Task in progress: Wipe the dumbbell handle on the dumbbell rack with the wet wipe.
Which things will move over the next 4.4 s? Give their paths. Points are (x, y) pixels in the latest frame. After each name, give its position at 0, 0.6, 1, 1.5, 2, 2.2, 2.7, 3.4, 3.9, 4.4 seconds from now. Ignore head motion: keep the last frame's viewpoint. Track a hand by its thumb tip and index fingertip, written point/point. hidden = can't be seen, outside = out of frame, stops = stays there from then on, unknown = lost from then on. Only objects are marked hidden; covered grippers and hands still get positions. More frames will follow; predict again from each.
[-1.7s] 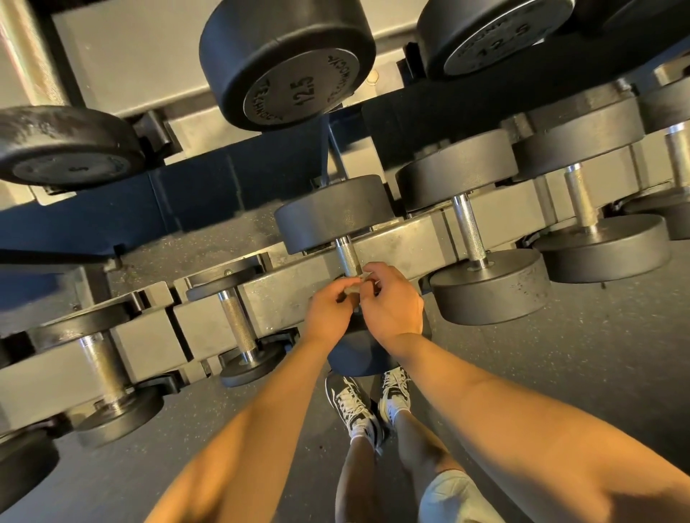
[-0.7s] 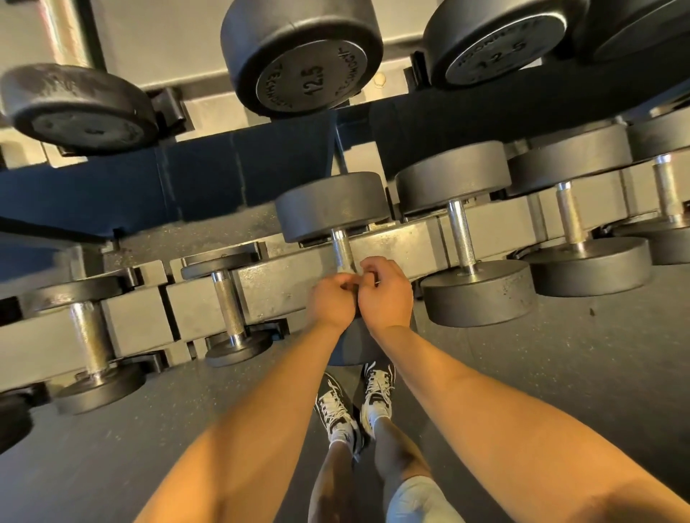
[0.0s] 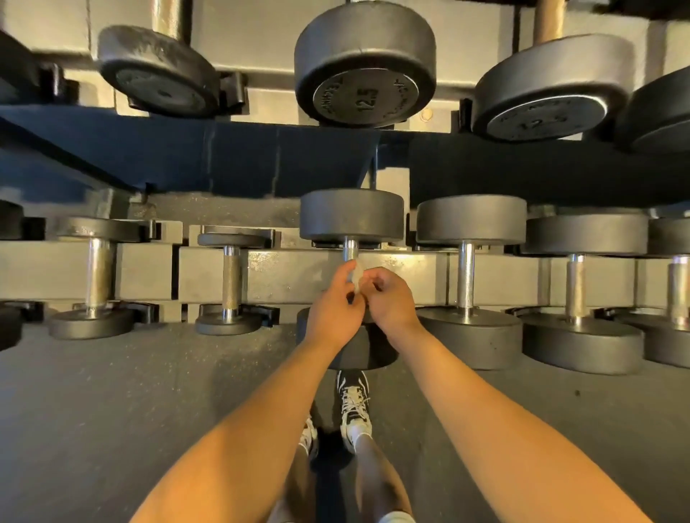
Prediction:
white wet wipe: (357, 275) (343, 256) (338, 251) (339, 248) (339, 252) (342, 277) (343, 257) (347, 265) (347, 281) (346, 258)
left hand: (361, 289)/(356, 259) (334, 284)/(343, 283) (331, 287)/(341, 284) (325, 287)/(331, 278) (327, 289)/(331, 279) (326, 290)/(333, 282) (329, 290)/(331, 275) (331, 291)/(329, 275) (328, 289)/(327, 276) (332, 291)/(336, 279)
right hand: (366, 278)/(359, 279) (352, 269)/(346, 263) (352, 259)/(342, 249) (354, 255)/(339, 245) (349, 255)/(338, 244) (347, 295)/(333, 290) (349, 260)/(335, 251) (348, 288)/(352, 274) (348, 306)/(334, 300) (356, 259)/(348, 249)

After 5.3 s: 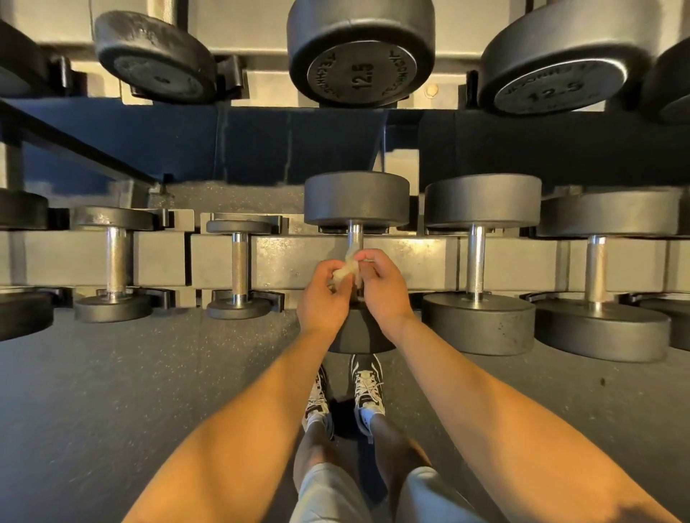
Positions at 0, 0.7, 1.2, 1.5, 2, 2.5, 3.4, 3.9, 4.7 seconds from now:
white wet wipe: (348, 271) (357, 247) (350, 282) (357, 257) (282, 197) (94, 57) (194, 42) outside (124, 20)
left hand: (348, 274)/(347, 267) (351, 253)/(359, 246) (346, 280)/(353, 271) (344, 256)/(346, 258) (213, 127)/(250, 140) outside (103, 46)/(113, 23) (61, 12)/outside (107, 27)/outside
right hand: (365, 263)/(354, 256) (377, 265)/(368, 261) (368, 285)/(358, 271) (379, 256)/(370, 240) (338, 122)/(311, 104) (149, 3)/outside (206, 52)/(215, 34) (73, 14)/(67, 0) (139, 11)/(143, 8)

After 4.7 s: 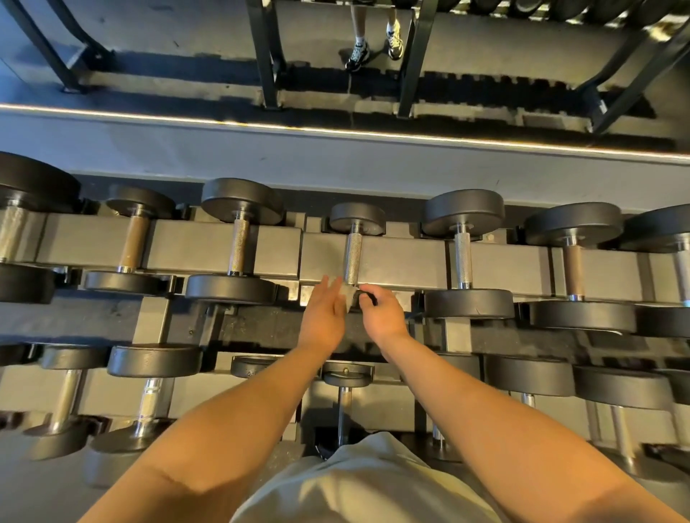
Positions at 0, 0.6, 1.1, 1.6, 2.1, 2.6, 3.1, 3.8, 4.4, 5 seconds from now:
white wet wipe: (349, 294) (336, 274) (332, 282) (345, 270) (382, 269) (380, 272) (358, 259) (352, 232) stops
left hand: (340, 297)/(339, 275) (328, 291)/(328, 257) (308, 266)/(317, 262) (328, 274)/(337, 266) (361, 273)/(381, 270) (367, 261)/(370, 261) (362, 256)/(364, 259) (356, 229)/(363, 229) stops
right hand: (363, 295)/(357, 286) (337, 279)/(341, 268) (357, 282)/(350, 269) (360, 257)/(355, 248) (396, 266)/(392, 237) (394, 261)/(390, 255) (366, 262)/(353, 253) (364, 261)/(358, 253) stops

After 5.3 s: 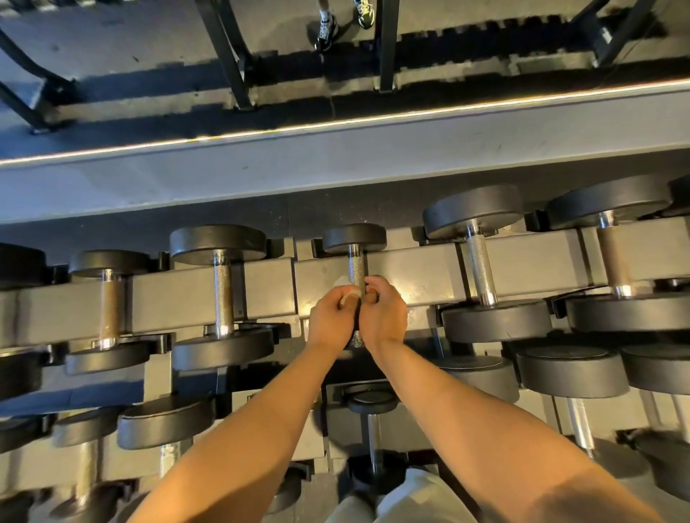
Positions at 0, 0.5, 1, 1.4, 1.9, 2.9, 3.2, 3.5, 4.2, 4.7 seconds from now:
white wet wipe: (347, 289) (366, 302) (360, 267) (343, 264) (350, 263) (356, 312) (355, 285) (342, 261) (346, 292) (348, 273)
left hand: (352, 294)/(363, 291) (355, 303)/(364, 303) (350, 293)/(349, 281) (337, 293)/(345, 285) (335, 293)/(345, 283) (336, 297)/(342, 285) (336, 294)/(343, 284) (337, 292)/(340, 282) (333, 298)/(346, 293) (334, 296)/(345, 287)
right hand: (372, 291)/(360, 281) (371, 301)/(368, 290) (364, 267)/(368, 254) (346, 251)/(352, 252) (361, 255)/(363, 256) (351, 323)/(356, 314) (364, 287)/(364, 284) (344, 257)/(352, 254) (355, 296)/(357, 292) (353, 274)/(354, 268)

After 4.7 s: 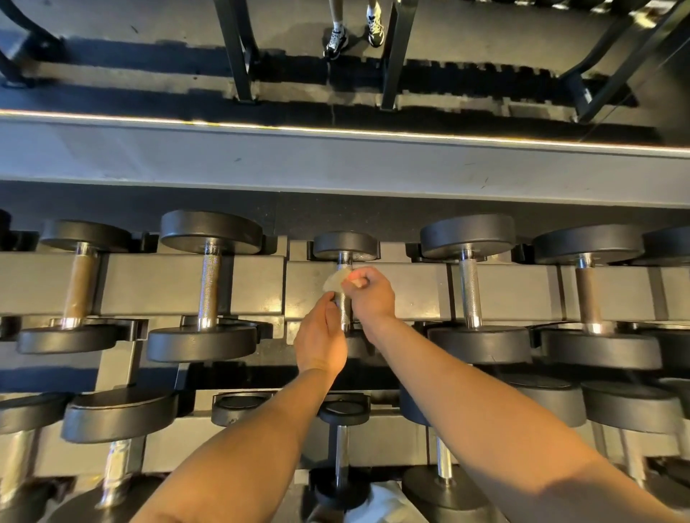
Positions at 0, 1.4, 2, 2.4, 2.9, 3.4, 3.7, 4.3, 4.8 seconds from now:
white wet wipe: (341, 281) (347, 272) (341, 266) (343, 273) (343, 278) (343, 318) (347, 319) (352, 275) (352, 293)
left hand: (326, 302)/(337, 295) (348, 264)/(358, 261) (344, 261)/(334, 266) (347, 269)/(344, 274) (347, 273)/(344, 277) (354, 324)/(344, 323) (355, 324)/(352, 315) (332, 323)/(326, 298) (326, 321)/(338, 305)
right hand: (346, 283)/(347, 277) (357, 298)/(351, 290) (356, 302)/(352, 295) (356, 301)/(350, 295) (362, 303)/(356, 295) (366, 317)/(356, 306) (354, 316)/(354, 308) (345, 291)/(339, 279) (349, 287)/(350, 283)

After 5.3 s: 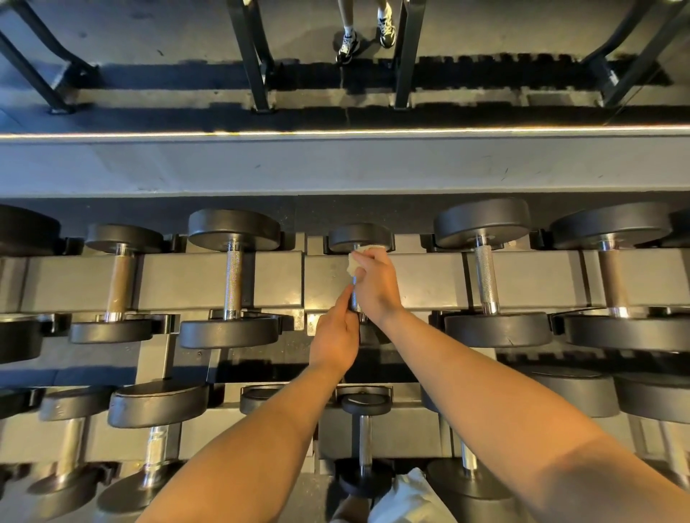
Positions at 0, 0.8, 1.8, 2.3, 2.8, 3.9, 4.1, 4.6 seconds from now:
white wet wipe: (359, 261) (363, 288) (362, 309) (367, 387) (358, 493) (364, 434) (365, 428) (360, 426)
left hand: (348, 310)/(351, 281) (347, 303)/(350, 284) (348, 303)/(360, 305) (355, 390)/(363, 379) (346, 488)/(352, 498) (358, 440)/(358, 433) (369, 427)/(363, 421) (361, 420)/(360, 423)
right hand: (365, 266)/(355, 254) (364, 292)/(363, 284) (369, 311)/(364, 309) (376, 401)/(362, 387) (373, 510)/(361, 488) (369, 448)/(370, 437) (370, 448)/(371, 434) (373, 459)/(372, 437)

